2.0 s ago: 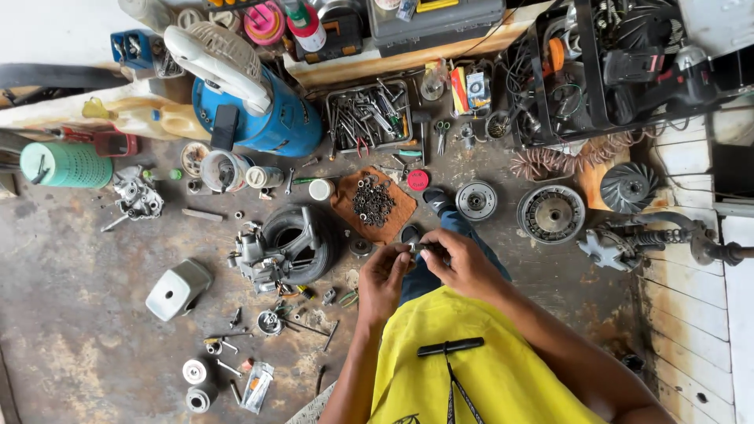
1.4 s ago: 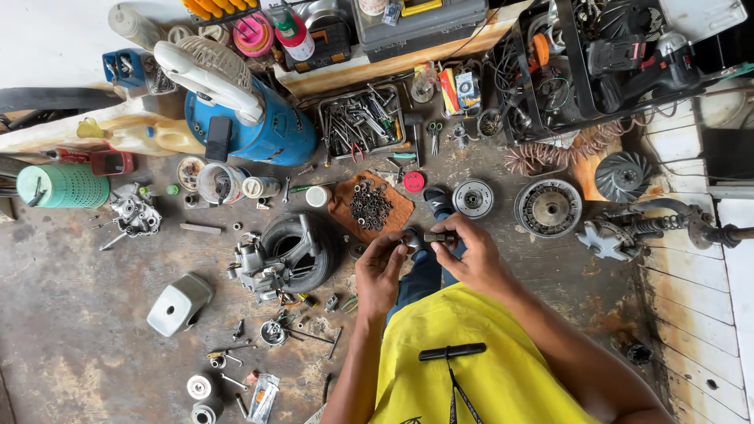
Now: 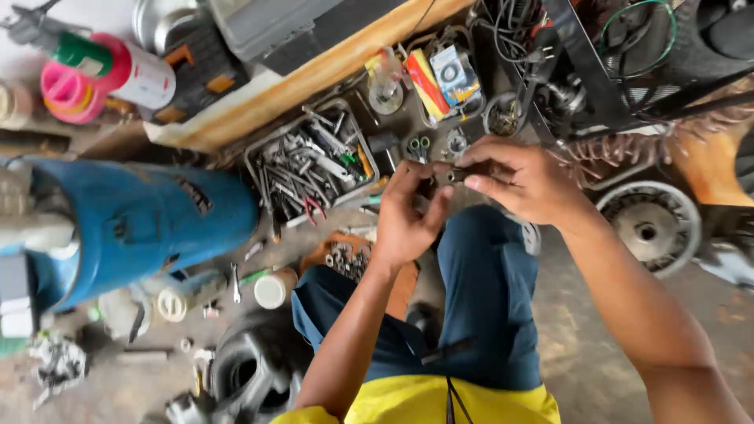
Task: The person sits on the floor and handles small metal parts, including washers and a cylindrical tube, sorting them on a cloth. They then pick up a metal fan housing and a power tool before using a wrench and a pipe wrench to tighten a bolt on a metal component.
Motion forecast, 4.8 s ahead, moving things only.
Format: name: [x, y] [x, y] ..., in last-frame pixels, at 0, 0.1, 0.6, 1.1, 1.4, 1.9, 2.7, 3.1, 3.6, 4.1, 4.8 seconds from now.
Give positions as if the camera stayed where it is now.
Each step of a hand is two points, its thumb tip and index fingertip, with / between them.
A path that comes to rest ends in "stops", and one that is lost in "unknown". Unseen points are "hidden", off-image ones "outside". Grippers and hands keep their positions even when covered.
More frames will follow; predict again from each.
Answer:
small cylindrical metal tube: [452, 177] [451, 176] [509, 205] [510, 234] [527, 242] [576, 260] [581, 265] [593, 269] [601, 261] [599, 256] [602, 250]
finned metal flywheel fan: [522, 233] [522, 233] [522, 233] [512, 272] [518, 279] [555, 302] [672, 279] [667, 280] [690, 269] [702, 270] [701, 271]
left hand: [454, 191]/[449, 171] [459, 183]/[453, 169] [502, 202]/[499, 209] [505, 225]/[499, 240] [522, 233]/[512, 249] [572, 250]/[561, 267] [577, 254]/[562, 272] [588, 260]/[576, 276] [595, 250]/[582, 266] [593, 245]/[580, 262] [597, 241]/[586, 254]
right hand: [470, 183]/[464, 166] [470, 182]/[468, 156] [548, 245]/[574, 232] [527, 277]/[553, 274] [525, 281]/[539, 282] [571, 316]/[578, 312] [629, 288]/[674, 291] [635, 280]/[645, 281] [633, 274]/[672, 276] [635, 266]/[680, 276] [630, 264]/[675, 275]

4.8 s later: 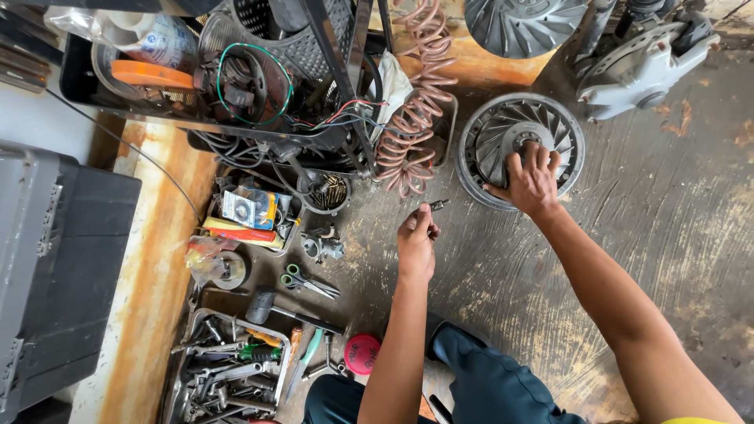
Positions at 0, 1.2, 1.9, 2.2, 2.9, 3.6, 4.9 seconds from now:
small cylindrical metal tube: [436, 206] [350, 259] [303, 261] [257, 262] [251, 265] hidden [83, 313]
finned metal flywheel fan: [523, 144] [459, 154] stops
left hand: [425, 204]/[430, 221] [334, 283]/[328, 280] [232, 274]/[229, 280] [225, 270]/[196, 288] [218, 258]/[175, 291] [231, 244]/[251, 237] [96, 288]/[94, 305]
right hand: [487, 184]/[515, 163] [350, 262]/[347, 256] [306, 265]/[304, 261] [259, 265]/[255, 258] [254, 266]/[247, 262] [226, 158]/[227, 153] [304, 248]/[308, 219]

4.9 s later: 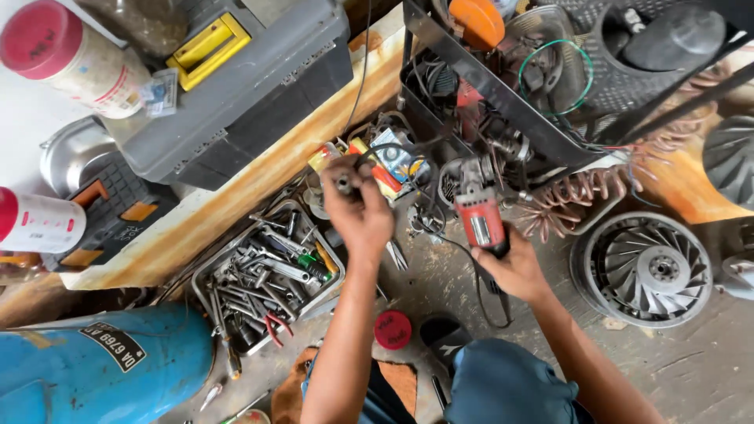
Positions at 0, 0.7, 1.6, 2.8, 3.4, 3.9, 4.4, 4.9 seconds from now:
small cylindrical metal tube: [343, 184] [297, 246] [228, 342] [305, 354] [300, 342] [317, 299] [350, 258] [390, 228]
red and black angle grinder with cord: [481, 216] [565, 235] [531, 234] [520, 276] [522, 288] stops
silver carburetor: [426, 220] [426, 220] [426, 220] [426, 220] [432, 204] [439, 211] [577, 94] outside
left hand: [362, 173]/[360, 185] [329, 202]/[322, 242] [271, 278]/[246, 323] [339, 329]/[320, 351] [332, 318]/[315, 340] [340, 275]/[332, 306] [375, 243]/[366, 275] [418, 219]/[414, 221]
right hand: [471, 253]/[485, 231] [532, 271]/[557, 247] [516, 275]/[543, 236] [513, 294]/[546, 271] [432, 217]/[462, 205] [451, 226]/[462, 212] [585, 125]/[618, 106] outside

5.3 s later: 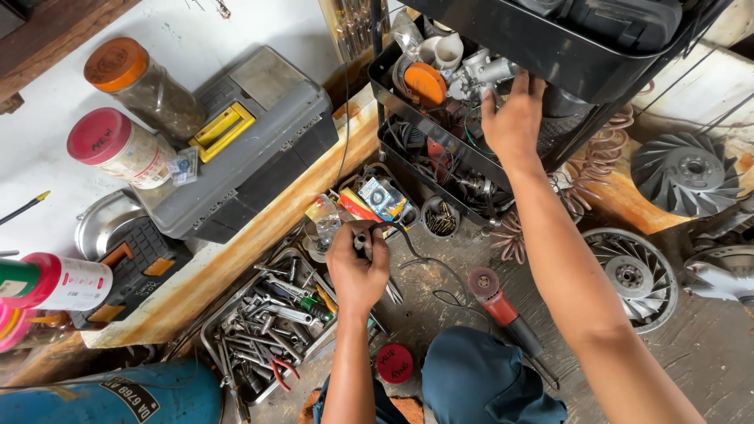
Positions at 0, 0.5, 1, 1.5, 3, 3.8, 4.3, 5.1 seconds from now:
small cylindrical metal tube: [359, 241] [364, 259] [346, 289] [358, 291] [261, 333] [271, 354] [265, 348] [258, 358]
silver carburetor: [484, 73] [476, 87] [476, 87] [476, 87] hidden hidden hidden hidden
clear crumpled plastic bag: [324, 219] [324, 219] [324, 219] [324, 219] [324, 219] [324, 219] [324, 219] [268, 245]
left hand: [376, 235]/[373, 232] [378, 250]/[378, 253] [365, 286]/[351, 283] [375, 289]/[362, 287] [265, 335]/[270, 324] [272, 356]/[283, 353] [271, 347]/[279, 340] [263, 360]/[270, 350]
right hand: [490, 94]/[521, 65] [394, 252]/[378, 242] [380, 273]/[364, 266] [377, 290]/[365, 273] [341, 257]/[335, 246] [283, 246]/[286, 244] [294, 237]/[290, 219] [298, 262]/[308, 258]

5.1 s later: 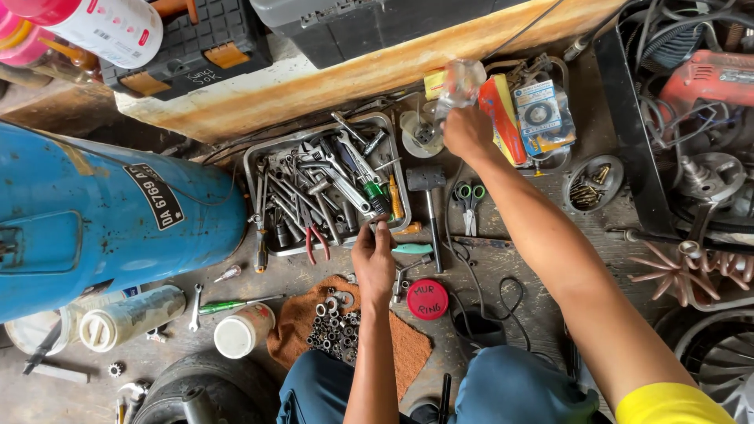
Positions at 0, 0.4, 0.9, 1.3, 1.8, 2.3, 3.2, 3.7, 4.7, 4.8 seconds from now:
small cylindrical metal tube: [376, 219] [383, 218] [391, 219] [376, 245] [329, 274] [287, 338] outside outside outside outside
clear crumpled plastic bag: [459, 86] [458, 89] [462, 89] [450, 113] stops
left hand: [382, 225]/[390, 217] [391, 226]/[391, 215] [400, 225]/[399, 216] [384, 249]/[387, 242] [334, 280]/[336, 270] [286, 339]/[284, 324] outside outside outside outside
right hand: [446, 127]/[457, 128] [432, 127]/[438, 134] [428, 132]/[432, 133] [411, 142]/[429, 132] [396, 228]/[389, 217] [305, 355]/[296, 332] outside outside outside outside

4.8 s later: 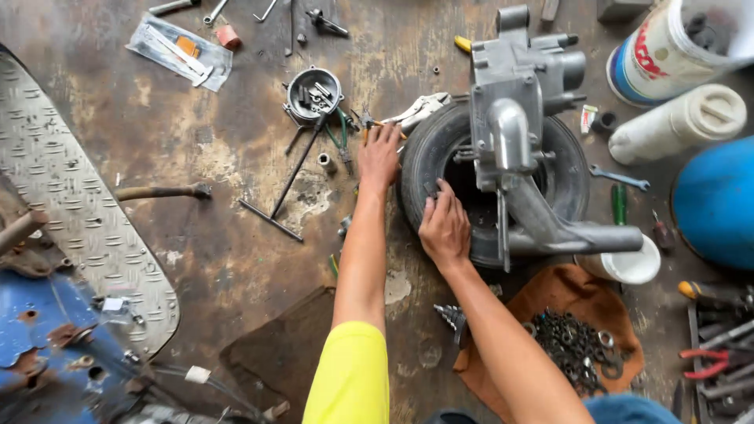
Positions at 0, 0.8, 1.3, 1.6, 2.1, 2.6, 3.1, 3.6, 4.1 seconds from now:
small cylindrical metal tube: [434, 198] [428, 185] [431, 187] [440, 193] outside outside outside outside outside
metal locking pliers: [415, 113] [415, 113] [385, 134] [363, 156] [395, 250] outside outside outside outside
left hand: [392, 145]/[398, 128] [382, 132]/[379, 133] [372, 149]/[365, 141] [387, 195]/[361, 184] [458, 340]/[459, 308] outside outside outside outside
right hand: [431, 199]/[439, 180] [427, 193]/[432, 190] [432, 195]/[438, 192] [438, 201]/[445, 196] outside outside outside outside outside

